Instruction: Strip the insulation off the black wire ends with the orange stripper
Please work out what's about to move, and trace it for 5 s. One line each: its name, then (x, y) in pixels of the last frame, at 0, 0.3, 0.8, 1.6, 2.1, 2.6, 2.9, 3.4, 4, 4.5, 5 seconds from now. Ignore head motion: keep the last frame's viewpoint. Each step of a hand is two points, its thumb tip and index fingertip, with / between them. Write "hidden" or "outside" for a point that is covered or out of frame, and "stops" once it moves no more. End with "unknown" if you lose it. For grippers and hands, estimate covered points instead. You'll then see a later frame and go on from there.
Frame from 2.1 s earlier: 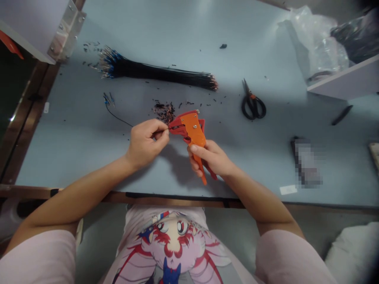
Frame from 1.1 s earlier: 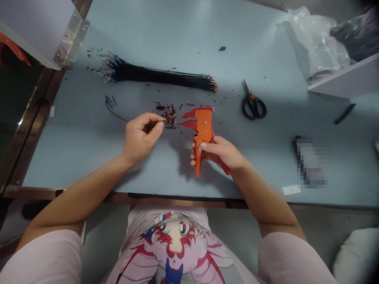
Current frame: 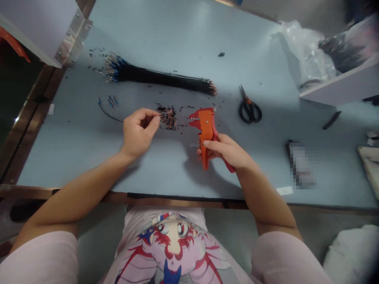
orange and red wire stripper: (207, 132) (206, 138) (209, 145) (216, 158) (206, 148) (196, 142) (197, 143) (197, 141) (195, 140) (194, 139) (194, 134)
single black wire: (121, 121) (120, 122) (124, 123) (137, 124) (126, 129) (130, 131) stops
left hand: (159, 117)/(160, 118) (159, 117)/(160, 119) (162, 120)/(163, 121) (169, 140)/(174, 140) (168, 135)/(172, 135) (169, 132)/(172, 134) (169, 132)/(172, 136) (168, 131)/(170, 135) (167, 132)/(168, 137) (166, 130)/(169, 133) (166, 129)/(167, 133)
right hand: (201, 143)/(199, 143) (208, 149)/(213, 154) (213, 155)/(206, 156) (214, 181)/(204, 171) (199, 170)/(196, 161) (191, 161)/(186, 157) (191, 159)/(188, 160) (188, 155)/(189, 160) (187, 153)/(191, 161) (186, 150)/(190, 159) (186, 143)/(190, 154)

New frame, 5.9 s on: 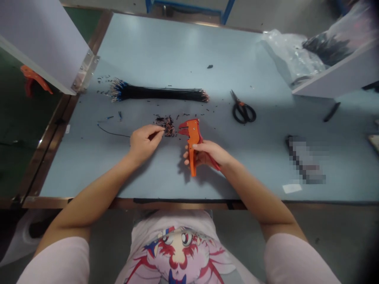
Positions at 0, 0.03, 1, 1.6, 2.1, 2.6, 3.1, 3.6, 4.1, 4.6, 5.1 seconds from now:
orange and red wire stripper: (194, 139) (195, 138) (190, 144) (189, 144) (189, 144) (188, 140) (200, 133) (168, 119) (149, 120) (186, 137) (192, 136)
single black wire: (129, 136) (129, 136) (145, 146) (147, 148) (148, 149) (146, 149) (112, 133) (80, 140) (67, 138) (92, 133) (117, 136)
left hand: (163, 132)/(165, 132) (162, 132)/(165, 131) (178, 145)/(178, 147) (180, 149)/(182, 149) (179, 148)/(181, 150) (178, 145)/(179, 148) (145, 116)/(145, 116) (90, 97)/(88, 96) (80, 94)/(82, 92) (119, 107)/(122, 105) (149, 123)/(150, 122)
right hand: (192, 147)/(188, 148) (192, 147)/(188, 147) (189, 153)/(181, 156) (189, 151)/(184, 158) (188, 152)/(185, 158) (187, 145)/(189, 154) (197, 141)/(190, 143) (161, 126)/(161, 124) (138, 131)/(141, 127) (192, 152)/(186, 148) (186, 150)/(177, 141)

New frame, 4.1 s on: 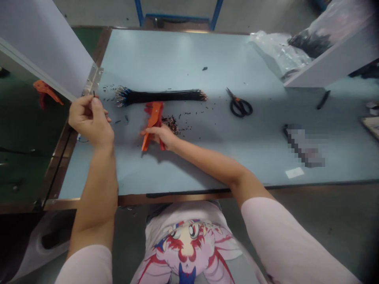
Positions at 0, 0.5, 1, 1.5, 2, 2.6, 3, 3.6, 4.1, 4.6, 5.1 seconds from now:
orange and red wire stripper: (155, 120) (190, 133) (195, 130) (194, 133) (192, 136) (194, 136) (194, 135) (202, 127) (194, 136) (194, 137) (192, 134)
single black wire: (84, 141) (106, 135) (128, 136) (134, 133) (137, 133) (137, 134) (139, 133) (129, 133) (140, 133) stops
left hand: (94, 101)/(96, 99) (128, 110)/(130, 108) (156, 122)/(156, 121) (163, 131)/(167, 130) (168, 134)/(171, 133) (169, 134)/(171, 133) (169, 134)/(171, 137) (159, 124)/(160, 125) (170, 132)/(172, 133) (170, 133)/(172, 135) (170, 133)/(171, 136)
right hand: (145, 131)/(147, 127) (197, 146)/(190, 143) (192, 143)/(182, 137) (189, 142)/(185, 146) (188, 145)/(186, 151) (189, 146)/(188, 152) (189, 142)/(194, 153) (199, 131)/(196, 139) (191, 146)/(188, 150) (189, 145)/(190, 154) (188, 140)/(192, 152)

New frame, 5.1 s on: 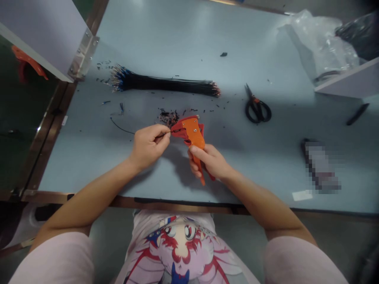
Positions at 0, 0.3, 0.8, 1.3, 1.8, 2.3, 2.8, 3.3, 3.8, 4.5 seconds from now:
orange and red wire stripper: (195, 140) (225, 120) (198, 141) (197, 142) (192, 147) (192, 151) (195, 152) (203, 149) (201, 156) (195, 164)
single black wire: (133, 133) (117, 126) (132, 132) (135, 133) (120, 128) (115, 129) (128, 128) (126, 135) (128, 136) (117, 139)
left hand: (169, 134)/(170, 138) (156, 124)/(158, 126) (169, 133)/(171, 133) (171, 134)/(173, 135) (157, 122)/(158, 123) (152, 119)/(154, 122) (165, 138)/(168, 138) (167, 144)/(166, 147) (167, 149)/(170, 151) (161, 140)/(161, 144)
right hand: (190, 147)/(192, 160) (215, 125)/(210, 137) (192, 155)/(188, 156) (191, 157)/(187, 159) (191, 158)/(186, 158) (189, 170)/(185, 163) (192, 172)/(187, 163) (194, 166)/(191, 159) (195, 174)/(191, 171) (194, 181)/(190, 178)

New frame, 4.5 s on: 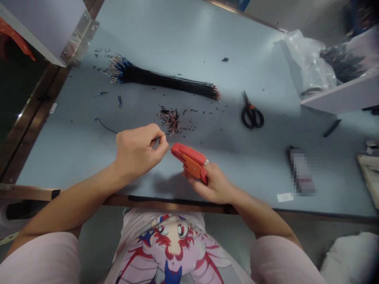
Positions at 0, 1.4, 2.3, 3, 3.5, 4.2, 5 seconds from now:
orange and red wire stripper: (193, 164) (203, 155) (192, 145) (195, 145) (202, 145) (203, 147) (198, 151)
single black wire: (116, 133) (137, 137) (134, 132) (133, 132) (121, 123) (131, 120) (137, 134)
left hand: (162, 137)/(161, 142) (176, 140)/(178, 142) (168, 134)/(169, 139) (164, 135)/(165, 140) (158, 126)/(160, 127) (165, 132)/(169, 130) (173, 138)/(175, 139)
right hand: (191, 180)/(188, 177) (200, 173)/(190, 169) (187, 148)/(188, 158) (197, 145)/(194, 155) (195, 155)/(191, 153) (197, 161)/(192, 157) (194, 164)/(188, 162)

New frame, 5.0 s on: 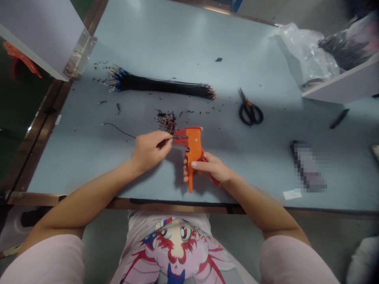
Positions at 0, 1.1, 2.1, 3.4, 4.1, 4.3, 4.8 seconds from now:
orange and red wire stripper: (195, 151) (225, 138) (191, 151) (160, 124) (161, 128) (161, 127) (164, 129)
single black wire: (134, 138) (122, 132) (144, 136) (120, 123) (119, 124) (120, 125) (123, 126)
black scissors: (249, 107) (249, 107) (249, 107) (202, 169) (208, 172) (207, 171) (202, 164)
left hand: (169, 140)/(172, 141) (161, 132)/(163, 133) (182, 155)/(180, 149) (162, 134)/(160, 125) (161, 137)/(160, 128) (161, 136)/(161, 128) (163, 135)/(164, 128)
right hand: (191, 164)/(186, 163) (228, 140)/(219, 141) (191, 155)/(186, 158) (208, 182)/(200, 165) (215, 188)/(206, 172) (212, 184)/(204, 170) (209, 178)/(200, 162)

